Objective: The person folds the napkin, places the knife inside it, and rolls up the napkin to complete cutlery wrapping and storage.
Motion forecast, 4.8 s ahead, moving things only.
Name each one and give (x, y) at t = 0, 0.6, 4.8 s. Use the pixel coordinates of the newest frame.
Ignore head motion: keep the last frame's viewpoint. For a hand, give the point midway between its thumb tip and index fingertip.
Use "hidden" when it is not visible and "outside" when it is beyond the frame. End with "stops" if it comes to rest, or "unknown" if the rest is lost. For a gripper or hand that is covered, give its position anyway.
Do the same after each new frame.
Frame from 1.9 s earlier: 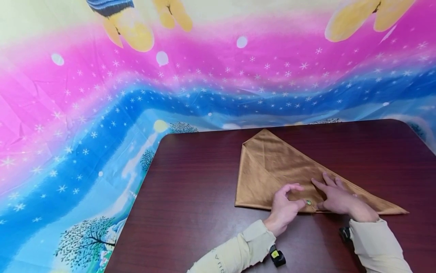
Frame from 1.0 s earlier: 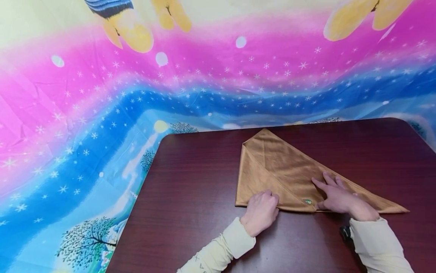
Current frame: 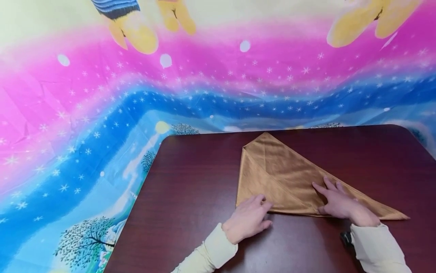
left hand: (274, 216) (256, 221) (253, 219)

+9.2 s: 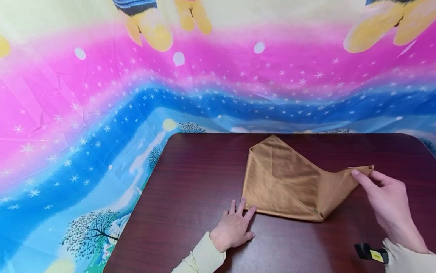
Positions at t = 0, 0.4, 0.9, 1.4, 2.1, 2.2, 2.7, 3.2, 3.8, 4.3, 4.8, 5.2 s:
golden-brown satin napkin: (292, 184) (289, 184) (286, 183) (282, 182) (279, 181) stops
left hand: (257, 222) (257, 221) (256, 221) (255, 221) (255, 220) (255, 220) (255, 220) (252, 209) (253, 194) (254, 200) (249, 203) (248, 204)
right hand: (355, 169) (345, 169) (332, 168) (317, 169) (297, 175) (294, 176) (283, 179) (273, 185) (264, 194) (259, 202) (267, 202) (290, 202)

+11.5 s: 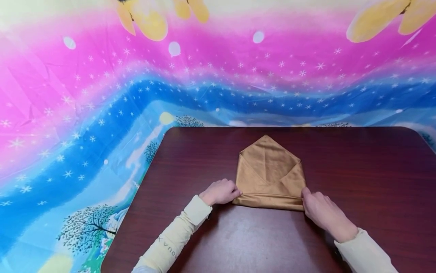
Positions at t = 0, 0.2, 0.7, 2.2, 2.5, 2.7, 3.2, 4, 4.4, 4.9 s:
golden-brown satin napkin: (269, 176) (269, 176) (269, 176) (269, 176) (269, 176) (268, 178) (268, 183) stops
left hand: (238, 196) (238, 197) (242, 195) (239, 197) (238, 192) (237, 187) (237, 186) (236, 190) (236, 193) (235, 201)
right hand: (309, 201) (309, 199) (307, 198) (308, 207) (307, 205) (305, 205) (304, 203) (307, 203) (305, 204) (304, 211)

